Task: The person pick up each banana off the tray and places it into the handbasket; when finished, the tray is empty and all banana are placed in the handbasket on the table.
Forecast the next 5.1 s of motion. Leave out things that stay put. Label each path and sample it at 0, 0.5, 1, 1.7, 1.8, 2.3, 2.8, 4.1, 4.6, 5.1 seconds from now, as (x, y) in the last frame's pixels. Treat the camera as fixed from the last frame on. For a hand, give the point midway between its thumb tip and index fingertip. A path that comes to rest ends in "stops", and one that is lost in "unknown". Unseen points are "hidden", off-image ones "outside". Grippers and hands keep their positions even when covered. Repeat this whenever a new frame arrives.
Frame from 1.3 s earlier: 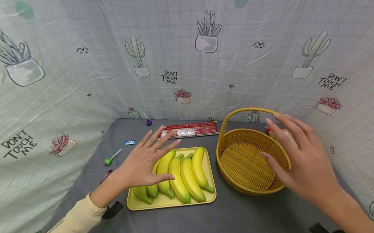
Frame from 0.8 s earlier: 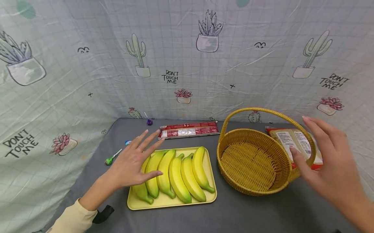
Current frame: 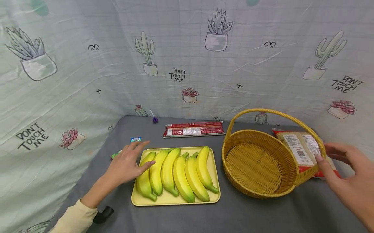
yellow banana: (143, 177) (143, 177) (143, 177) (146, 174) (146, 174) (141, 170) (145, 165) (173, 160) (182, 160) (195, 159)
left hand: (151, 152) (148, 158) (147, 162) (147, 167) (147, 167) (141, 163) (146, 157) (177, 155) (187, 153) (201, 153)

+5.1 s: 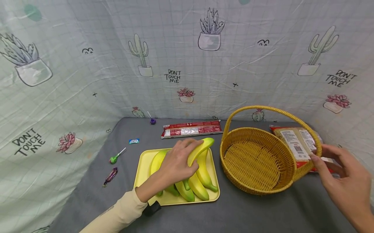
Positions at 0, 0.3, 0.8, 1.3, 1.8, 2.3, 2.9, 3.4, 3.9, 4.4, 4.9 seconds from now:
yellow banana: (192, 158) (199, 158) (215, 156) (224, 153) (237, 151) (241, 149) (242, 147) (239, 149) (235, 150) stops
left hand: (198, 152) (206, 153) (221, 151) (232, 149) (244, 147) (248, 144) (247, 142) (245, 142) (246, 145) (222, 145) (209, 143)

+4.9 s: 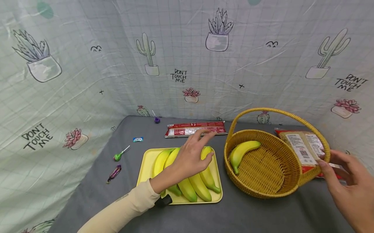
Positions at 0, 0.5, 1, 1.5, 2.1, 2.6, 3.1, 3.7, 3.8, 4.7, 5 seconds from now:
left hand: (214, 144) (199, 144) (185, 144) (170, 141) (164, 148) (163, 158) (161, 161) (159, 162) stops

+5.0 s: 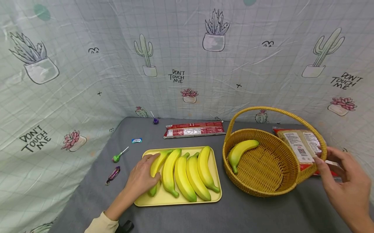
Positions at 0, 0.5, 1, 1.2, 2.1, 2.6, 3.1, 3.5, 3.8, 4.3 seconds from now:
yellow banana: (155, 169) (153, 168) (152, 166) (152, 164) (164, 160) (173, 159) (184, 159) (192, 158) (199, 158) (210, 159)
left hand: (157, 164) (155, 163) (155, 161) (155, 159) (167, 155) (177, 154) (189, 154) (196, 154) (203, 153) (215, 156)

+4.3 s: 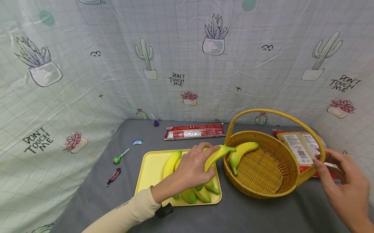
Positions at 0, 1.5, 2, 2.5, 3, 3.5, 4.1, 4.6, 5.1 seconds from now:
yellow banana: (210, 161) (241, 155) (250, 153) (253, 151) (251, 156) (248, 161) stops
left hand: (215, 158) (245, 153) (255, 150) (259, 149) (258, 152) (253, 147) (243, 149) (229, 141) (209, 134)

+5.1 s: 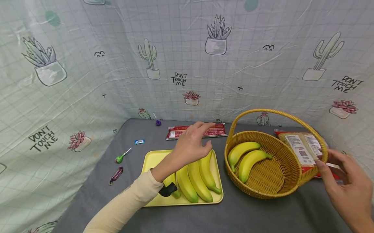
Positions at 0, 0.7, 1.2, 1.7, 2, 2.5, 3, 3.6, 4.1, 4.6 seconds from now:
yellow banana: (170, 178) (170, 178) (170, 178) (170, 178) (170, 178) (170, 170) (170, 169) (169, 169) (169, 168) (167, 166)
left hand: (212, 133) (186, 136) (179, 142) (173, 151) (173, 156) (174, 162) (173, 163) (173, 164) (172, 163) (171, 161)

